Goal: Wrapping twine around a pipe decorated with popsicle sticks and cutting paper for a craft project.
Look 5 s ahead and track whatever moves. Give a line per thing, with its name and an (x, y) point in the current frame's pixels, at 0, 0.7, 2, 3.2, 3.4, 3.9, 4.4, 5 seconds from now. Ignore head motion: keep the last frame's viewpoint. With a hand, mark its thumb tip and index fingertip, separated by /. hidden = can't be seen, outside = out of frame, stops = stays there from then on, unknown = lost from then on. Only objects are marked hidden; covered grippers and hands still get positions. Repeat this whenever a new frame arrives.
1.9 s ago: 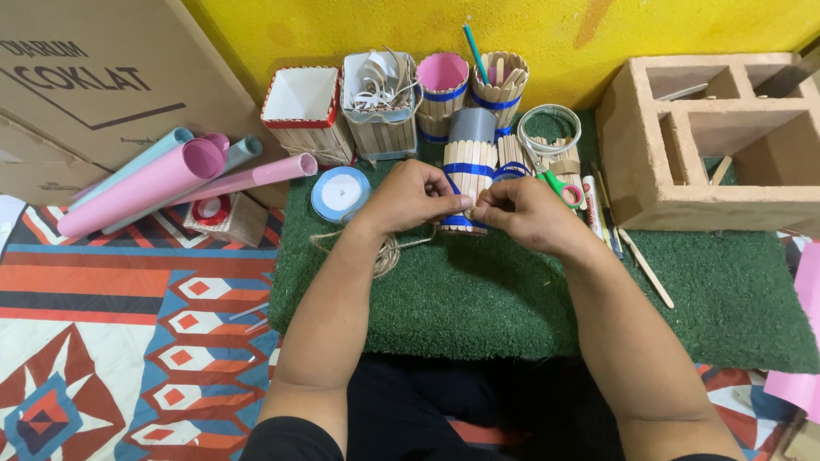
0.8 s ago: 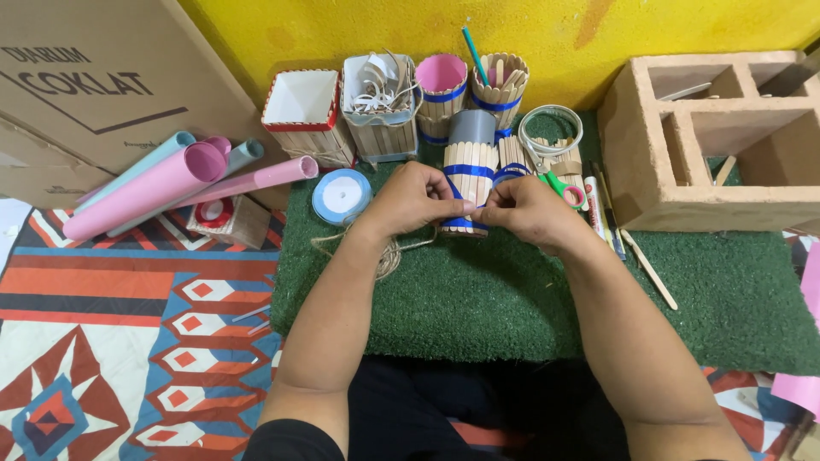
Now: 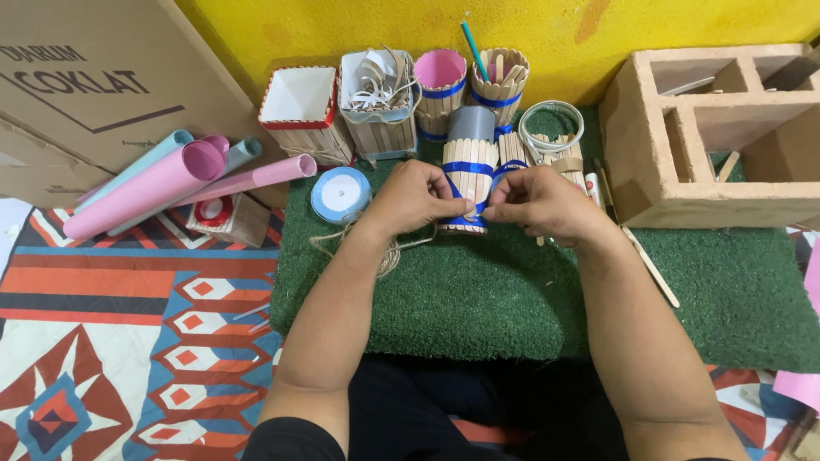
right hand: (486, 217)/(501, 215) (483, 231)/(485, 223) (488, 219)/(491, 220) (489, 215)/(493, 215) (488, 216)/(492, 214) (488, 212)/(489, 213) (487, 213)/(493, 213) (484, 216)/(498, 214)

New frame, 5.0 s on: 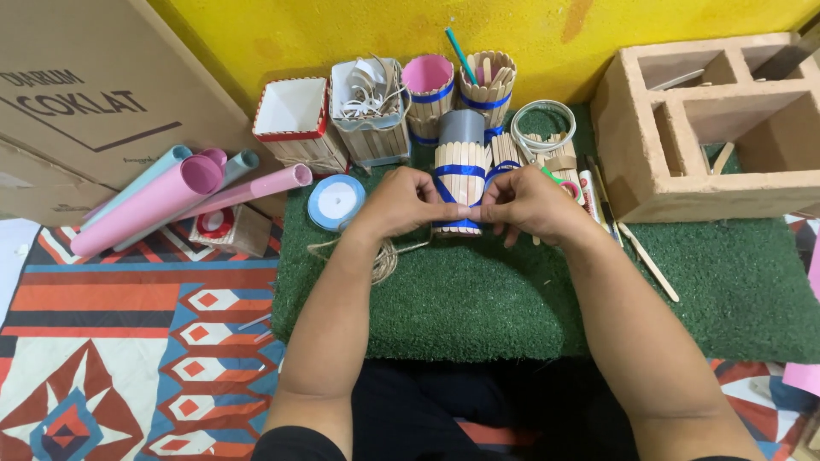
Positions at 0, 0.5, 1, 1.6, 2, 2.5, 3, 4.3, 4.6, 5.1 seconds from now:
popsicle stick holder with blue ribbon: (459, 188) (460, 189) (459, 189) (464, 195) (465, 185) (472, 198) (466, 203) (475, 210) stops
gray PVC pipe: (461, 128) (463, 127) (462, 128) (459, 133) (483, 150) (482, 176) (490, 174) (514, 153) (519, 145) (535, 143)
left hand: (458, 215)/(430, 214) (438, 165)/(425, 201) (456, 177)/(436, 187) (465, 197)/(457, 174) (475, 209)/(456, 145) (487, 232)/(480, 163) (488, 235)/(484, 175) (489, 236)/(485, 173) (488, 235)/(486, 169) (497, 237)/(491, 163)
right hand: (474, 217)/(488, 215) (491, 167)/(492, 197) (470, 183)/(482, 176) (476, 197)/(481, 154) (478, 189)/(496, 122) (462, 212)/(480, 142) (473, 209)/(490, 138) (518, 181)/(538, 93) (507, 184)/(534, 98) (513, 196)/(577, 81)

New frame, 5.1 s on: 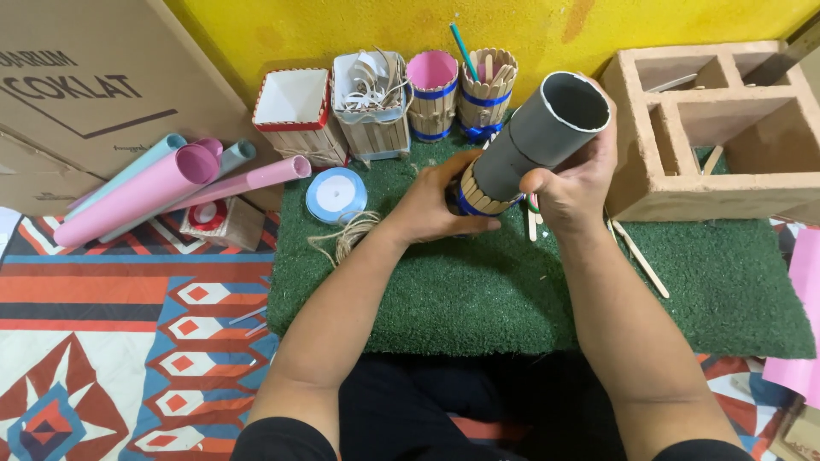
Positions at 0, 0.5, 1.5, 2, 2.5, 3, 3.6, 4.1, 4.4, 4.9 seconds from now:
gray PVC pipe: (538, 137) (549, 130) (557, 127) (555, 128) (557, 124) (569, 110) (567, 112) (553, 118) (579, 105) (601, 81)
left hand: (497, 231)/(492, 158) (495, 227)/(491, 148) (492, 215)/(488, 150) (476, 205)/(487, 150) (469, 198)/(483, 146) (484, 187)/(475, 153) (485, 185)/(479, 159) (478, 193)/(471, 180) (480, 196)/(471, 190) (463, 192)/(469, 172)
right hand: (516, 189)/(581, 78) (521, 175)/(568, 112) (576, 169)/(582, 106) (573, 164)/(577, 107) (566, 167)/(584, 99) (609, 117)/(589, 108) (606, 103)/(585, 103) (590, 101)/(568, 112) (627, 95)/(594, 104) (563, 99)/(630, 56)

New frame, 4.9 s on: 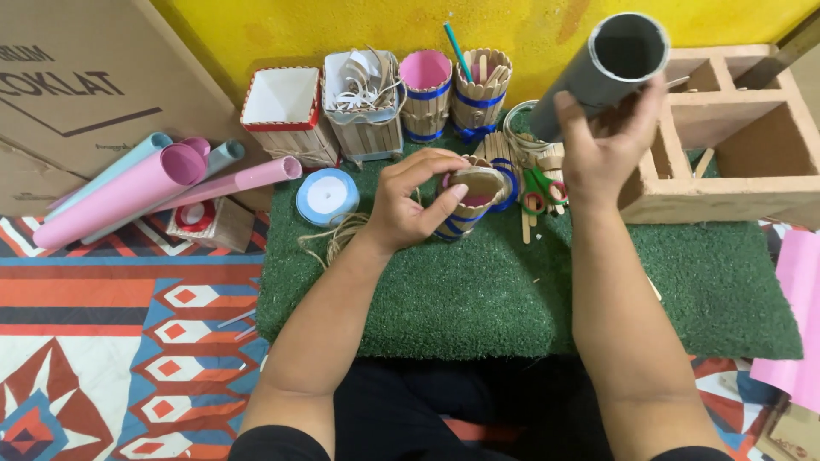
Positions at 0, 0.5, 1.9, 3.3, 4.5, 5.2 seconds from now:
popsicle stick holder with blue ribbon: (465, 205) (458, 202) (438, 165) (433, 151) (444, 156) (448, 156)
gray PVC pipe: (600, 78) (562, 81) (565, 69) stops
round cardboard disc: (475, 182) (467, 169) (542, 111) (516, 147) (488, 173) (494, 175)
left hand: (460, 190)/(466, 169) (454, 178)/(446, 136) (432, 175)/(413, 99) (387, 117)/(405, 111) (402, 120)/(419, 110) (401, 129)/(422, 125)
right hand: (561, 96)/(629, 53) (546, 97)/(601, 52) (551, 121)/(551, 96) (528, 153)/(520, 113) (499, 166)/(502, 147) (510, 163)/(516, 152)

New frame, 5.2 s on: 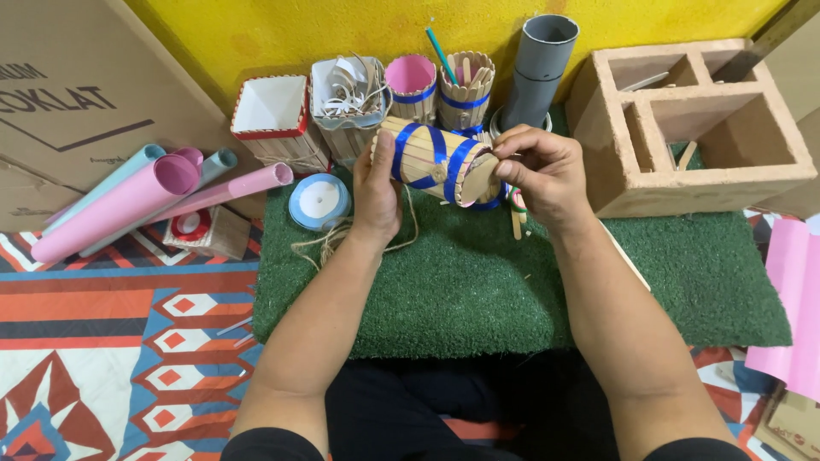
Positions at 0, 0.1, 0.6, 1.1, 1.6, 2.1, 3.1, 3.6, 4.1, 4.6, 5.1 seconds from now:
round cardboard disc: (479, 178) (481, 176) (479, 175) (482, 174) (471, 180) (461, 181) (454, 186) (453, 189) (450, 191) (444, 195) (441, 195)
left hand: (386, 136)/(407, 132) (390, 132)/(406, 132) (393, 131)/(410, 135) (393, 133)/(411, 139) (388, 128)/(406, 142) (385, 128)/(407, 141) (385, 129)/(406, 142) (384, 132)/(404, 142) (381, 130)/(399, 135) (421, 157)/(431, 152) (430, 165)/(426, 150)
right hand: (494, 166)/(499, 154) (496, 163)/(501, 150) (494, 161)/(499, 152) (496, 154)/(498, 148) (479, 165)/(481, 158) (466, 188)/(474, 156) (468, 177)/(470, 168) (469, 173)/(466, 169) (468, 173)/(465, 174) (466, 177)/(453, 179) (461, 180)/(448, 184)

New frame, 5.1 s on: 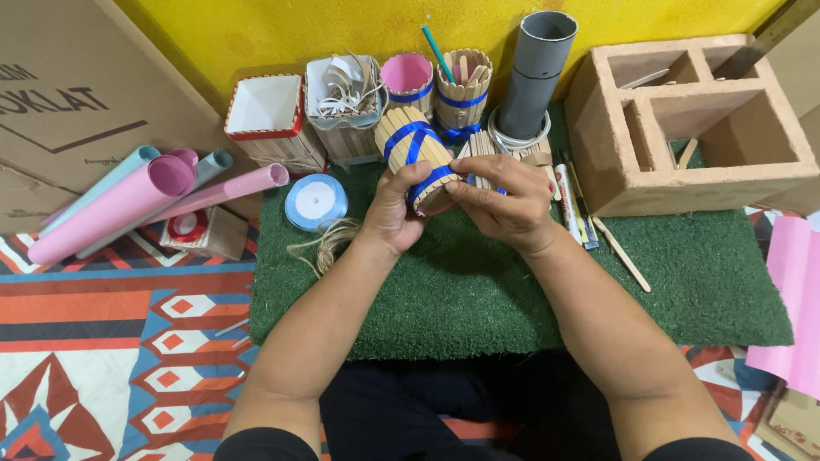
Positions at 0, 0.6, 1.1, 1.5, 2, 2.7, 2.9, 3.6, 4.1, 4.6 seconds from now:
left hand: (427, 167)/(423, 151) (428, 169)/(424, 152) (431, 169)/(423, 153) (428, 169)/(423, 152) (426, 171)/(416, 152) (448, 167)/(410, 130) (454, 173)/(401, 120) (452, 178)/(403, 132) (436, 194)/(400, 159) (430, 196)/(396, 157)
right hand: (458, 181)/(445, 186) (448, 188)/(449, 190) (449, 192)/(455, 189) (445, 191)/(449, 180) (448, 184)/(447, 187) (480, 155)/(471, 147) (476, 154)/(470, 146) (471, 168)/(463, 156) (461, 181)/(455, 174) (472, 187)/(461, 178)

